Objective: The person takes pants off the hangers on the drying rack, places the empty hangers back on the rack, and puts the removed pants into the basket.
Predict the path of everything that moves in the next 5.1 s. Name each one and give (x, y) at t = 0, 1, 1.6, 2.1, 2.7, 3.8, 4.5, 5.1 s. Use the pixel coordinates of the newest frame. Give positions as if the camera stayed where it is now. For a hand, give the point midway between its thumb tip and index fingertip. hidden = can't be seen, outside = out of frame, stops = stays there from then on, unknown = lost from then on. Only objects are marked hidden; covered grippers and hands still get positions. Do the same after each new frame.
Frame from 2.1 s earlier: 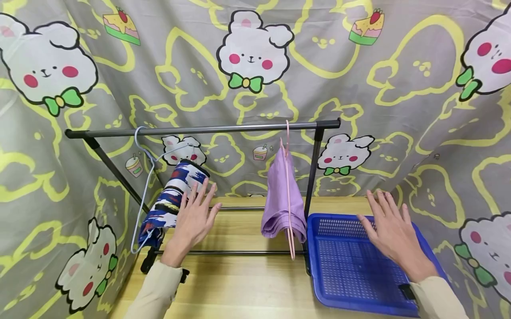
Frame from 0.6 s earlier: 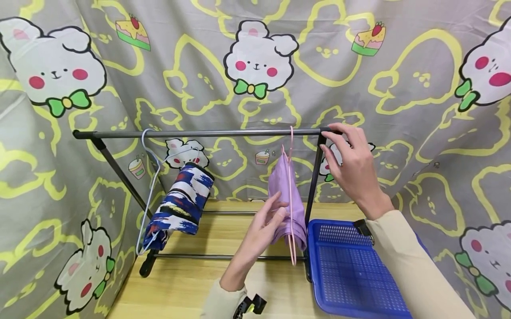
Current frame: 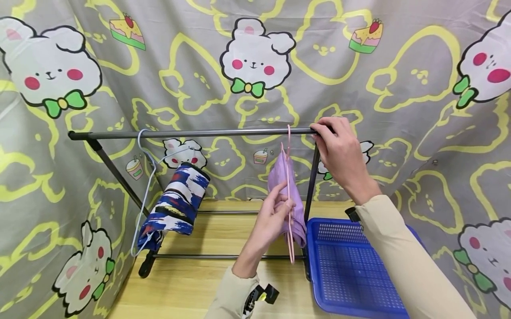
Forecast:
purple pants: (287, 195) (279, 190) (262, 204) (261, 222) (254, 235) (252, 247) (252, 252) (253, 255)
pink hanger: (288, 189) (273, 164) (249, 176) (246, 192) (239, 207) (238, 217) (242, 222) (242, 224)
left hand: (291, 191) (266, 183) (237, 197) (229, 211) (221, 221) (216, 228) (219, 230) (219, 231)
right hand: (313, 129) (312, 127) (314, 127) (313, 127) (313, 126) (313, 126) (320, 134) (325, 184)

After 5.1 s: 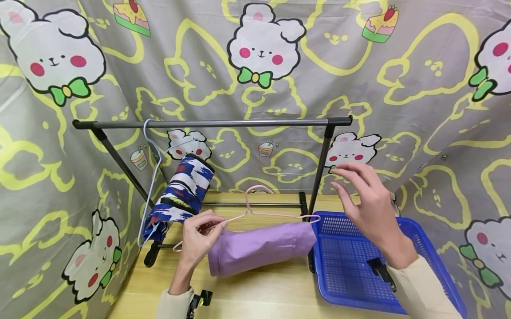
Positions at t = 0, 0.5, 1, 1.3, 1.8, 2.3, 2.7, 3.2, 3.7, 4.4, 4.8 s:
purple pants: (261, 248) (261, 247) (262, 248) (262, 249) (260, 250) (256, 251) (254, 253) (253, 256) (253, 254) stops
pink hanger: (249, 217) (249, 218) (249, 219) (249, 219) (252, 221) (252, 222) (252, 224) (251, 224) (251, 225) (257, 224) (263, 226)
left hand: (226, 224) (226, 226) (225, 226) (226, 227) (227, 228) (229, 230) (227, 230) (226, 230) (227, 234) (233, 233) (239, 235)
right hand: (336, 177) (336, 200) (324, 224) (316, 233) (304, 241) (292, 240) (287, 242) (288, 247) (290, 245) (289, 239) (286, 240)

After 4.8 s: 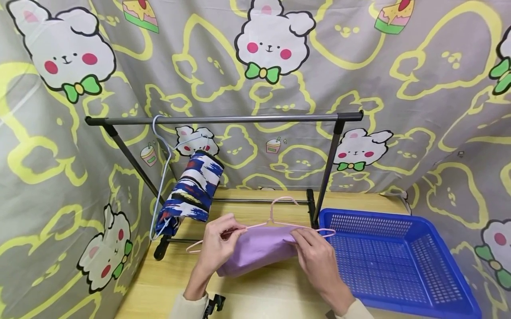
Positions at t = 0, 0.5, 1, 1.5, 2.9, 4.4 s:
purple pants: (261, 248) (263, 251) (260, 259) (258, 263) (270, 261) (275, 266)
pink hanger: (270, 223) (272, 226) (277, 232) (278, 234) (260, 218) (257, 220)
left hand: (246, 232) (249, 235) (254, 238) (255, 242) (234, 230) (230, 228)
right hand: (293, 237) (293, 238) (290, 241) (287, 244) (322, 243) (322, 257)

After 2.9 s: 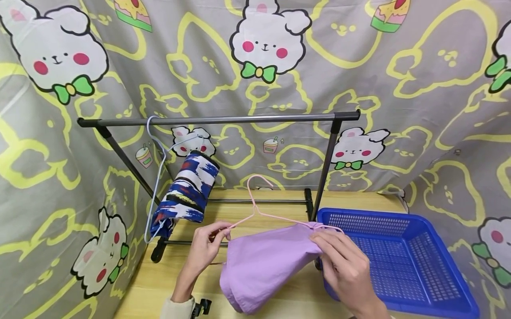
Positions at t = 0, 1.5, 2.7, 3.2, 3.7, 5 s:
purple pants: (267, 264) (273, 269) (335, 250) (336, 252) (333, 254) (329, 253)
pink hanger: (257, 219) (255, 222) (250, 210) (245, 191) (241, 167) (241, 160)
left hand: (231, 231) (227, 229) (226, 233) (225, 221) (227, 197) (226, 188)
right hand: (320, 244) (320, 259) (387, 240) (385, 241) (381, 243) (378, 241)

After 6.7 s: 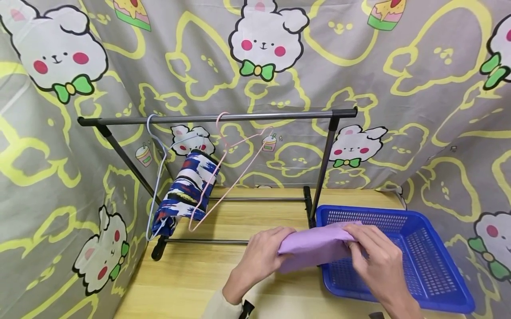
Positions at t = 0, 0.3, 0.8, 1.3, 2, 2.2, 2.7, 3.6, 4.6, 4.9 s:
purple pants: (316, 246) (314, 251) (312, 255) (322, 248) (361, 239) (374, 234) (391, 232) (373, 241) (377, 264) (376, 263)
left hand: (297, 246) (292, 251) (291, 251) (300, 242) (331, 239) (341, 238) (358, 240) (354, 261) unknown
right hand: (350, 235) (341, 239) (337, 248) (350, 245) (383, 244) (397, 245) (419, 246) (407, 260) (403, 283) (401, 274)

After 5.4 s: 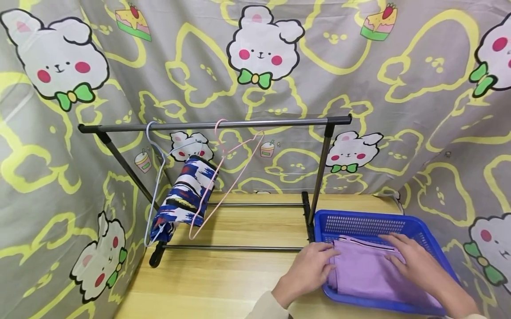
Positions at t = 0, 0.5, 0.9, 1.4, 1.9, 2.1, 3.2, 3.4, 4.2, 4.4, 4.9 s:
light blue hanger: (161, 173) (161, 173) (161, 173) (161, 173) (161, 173) (161, 173) (162, 173) (162, 173) (159, 170) (159, 168) (150, 159)
left hand: (339, 261) (314, 240) (277, 222) (218, 207) (163, 195) (155, 195) (152, 203) (152, 202) (142, 199) (140, 200) (130, 197)
right hand: (384, 247) (365, 223) (348, 195) (326, 157) (314, 129) (308, 123) (302, 119) stops

